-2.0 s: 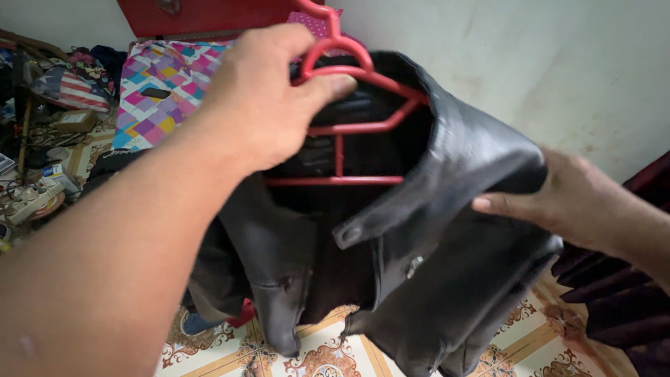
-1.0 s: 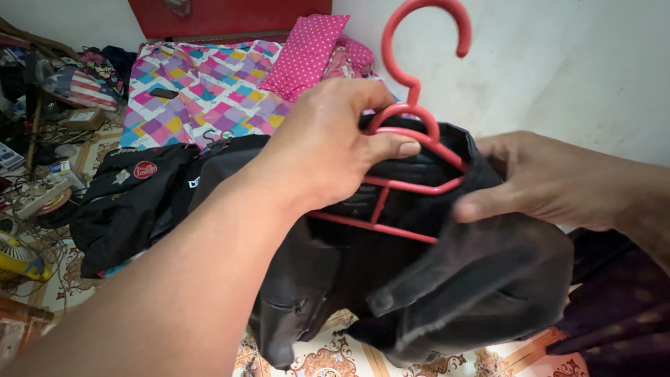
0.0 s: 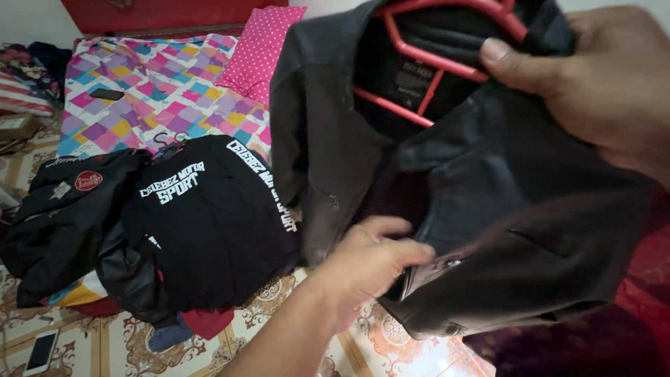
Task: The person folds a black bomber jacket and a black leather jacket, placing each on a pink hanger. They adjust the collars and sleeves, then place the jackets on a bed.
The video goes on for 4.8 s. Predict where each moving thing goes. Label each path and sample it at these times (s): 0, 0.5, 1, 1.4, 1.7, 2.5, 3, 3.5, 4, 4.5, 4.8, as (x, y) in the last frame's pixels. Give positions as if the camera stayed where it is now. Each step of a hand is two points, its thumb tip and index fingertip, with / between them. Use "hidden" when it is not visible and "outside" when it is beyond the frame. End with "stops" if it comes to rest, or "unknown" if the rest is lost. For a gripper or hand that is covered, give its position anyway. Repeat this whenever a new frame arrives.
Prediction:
black leather jacket: (450, 173) (442, 225) (454, 235) (464, 217) (455, 233) (424, 295) (449, 318) (433, 277) (416, 252) (423, 249) (419, 243)
pink plastic hanger: (445, 52) (439, 101) (450, 102) (449, 77) (430, 112) (444, 154) (462, 187) (487, 146) (474, 106) (483, 94) (482, 95)
left hand: (428, 257)/(421, 242) (401, 260)/(394, 246) (419, 303)/(413, 307) (379, 256)/(342, 252) (349, 227)/(305, 194) (329, 188)/(311, 194) (383, 267)/(361, 268) (277, 219)/(262, 199) (261, 216)/(234, 202) (254, 301)/(248, 272) (217, 282)/(199, 278)
right hand: (486, 54)/(487, 70) (476, 118)/(479, 122) (480, 123)/(490, 130) (494, 90)/(486, 95) (489, 99)/(478, 84) (465, 206)/(484, 216) (489, 226)/(504, 230) (524, 191)/(537, 198) (515, 130)/(532, 150) (524, 111)/(529, 129) (516, 112)/(529, 139)

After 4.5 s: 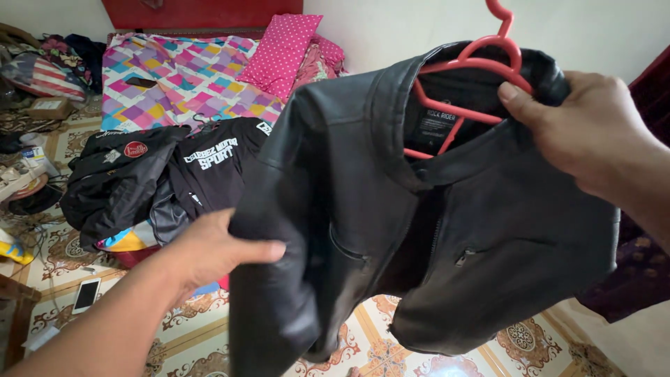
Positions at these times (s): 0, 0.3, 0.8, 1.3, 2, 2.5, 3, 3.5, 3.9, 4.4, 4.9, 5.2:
black leather jacket: (424, 204) (420, 203) (414, 203) (390, 230) (395, 285) (365, 294) (360, 266) (357, 261) (350, 257) (344, 283) (356, 297) (386, 274)
pink plastic hanger: (473, 79) (473, 80) (468, 81) (430, 117) (383, 182) (348, 194) (316, 160) (300, 150) (284, 143) (346, 182) (385, 149) (415, 133)
left hand: (280, 249)/(271, 232) (242, 242)/(223, 241) (205, 273)/(186, 271) (191, 286)/(168, 282) (403, 191)/(398, 167) (346, 208)/(341, 191) (318, 173)/(327, 154) (300, 163)/(312, 146) (285, 157)/(293, 141) (346, 194)/(336, 169) (388, 197)/(403, 173) (373, 196)/(392, 150)
right hand: (505, 91)/(509, 108) (499, 92)/(510, 117) (497, 95)/(508, 120) (449, 136)/(458, 152) (405, 220)/(429, 224) (434, 285)/(440, 240) (451, 282)/(456, 260) (467, 314)/(473, 300) (488, 301)/(489, 288) (379, 255)/(370, 252) (384, 165)/(369, 175) (396, 172)/(381, 163)

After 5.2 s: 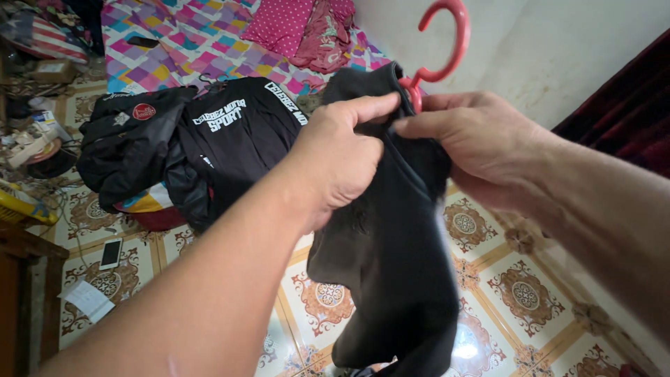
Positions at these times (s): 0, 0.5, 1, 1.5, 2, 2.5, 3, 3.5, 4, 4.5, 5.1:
black leather jacket: (387, 230) (366, 226) (328, 213) (328, 203) (320, 206) (331, 219) (317, 211) (327, 230) (397, 236) (413, 235) (413, 260)
pink plastic hanger: (421, 79) (405, 92) (351, 45) (325, 12) (300, 21) (302, 45) (303, 32) (353, 62) (394, 79) (401, 108) (421, 161)
left hand: (375, 150)/(396, 100) (373, 141)/(349, 131) (346, 91)/(323, 109) (328, 45)/(323, 80) (321, 42)/(302, 63) (315, 70)/(285, 75) (312, 60)/(308, 72) (358, 90)/(368, 114) (379, 74)/(406, 99) (338, 120)/(320, 96) (380, 167)/(363, 161)
right hand: (399, 123)/(384, 114) (408, 149)/(393, 135) (430, 168)/(447, 149) (448, 126)/(463, 105) (465, 163)/(477, 113) (467, 159)/(462, 110) (468, 161)/(478, 111) (370, 173)/(362, 159) (391, 167)/(405, 166) (454, 163)/(440, 161) (422, 178)/(441, 203)

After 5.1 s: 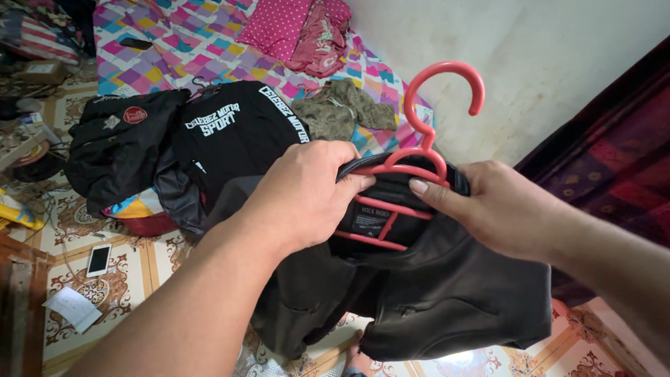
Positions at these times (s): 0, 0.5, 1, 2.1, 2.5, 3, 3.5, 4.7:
black leather jacket: (403, 272) (419, 277) (423, 286) (397, 322) (402, 307) (364, 290) (361, 294) (428, 317)
pink plastic hanger: (410, 173) (411, 167) (430, 182) (399, 241) (395, 251) (388, 251) (394, 247) (558, 282)
left hand: (370, 179)/(353, 173) (418, 122)/(415, 133) (419, 177)/(417, 170) (391, 236)/(382, 226) (340, 293)/(321, 274) (334, 275)/(312, 270) (340, 254)/(324, 242) outside/(471, 339)
right hand: (411, 190)/(431, 214) (418, 189)/(446, 208) (433, 202)/(444, 185) (406, 272)/(420, 270) (405, 272)/(426, 276) (395, 271)/(406, 270) (396, 266)/(406, 267) (526, 306)/(530, 315)

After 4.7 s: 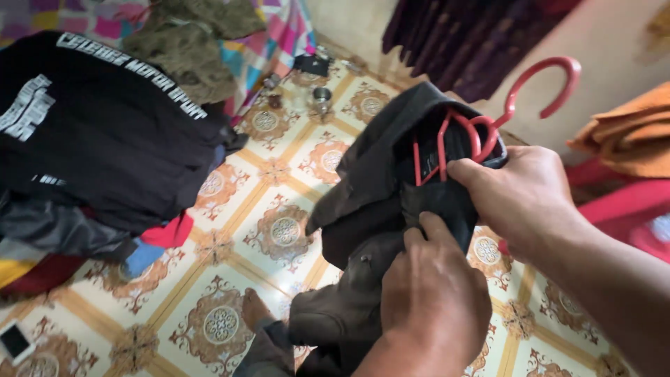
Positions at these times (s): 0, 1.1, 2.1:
black leather jacket: (377, 220) (352, 164) (404, 260)
pink plastic hanger: (476, 131) (468, 110) (508, 243)
left hand: (473, 271)/(420, 220) (398, 231)/(379, 176) (359, 311)/(352, 279)
right hand: (456, 167)/(461, 173) (441, 124)/(438, 137) (496, 260)/(499, 270)

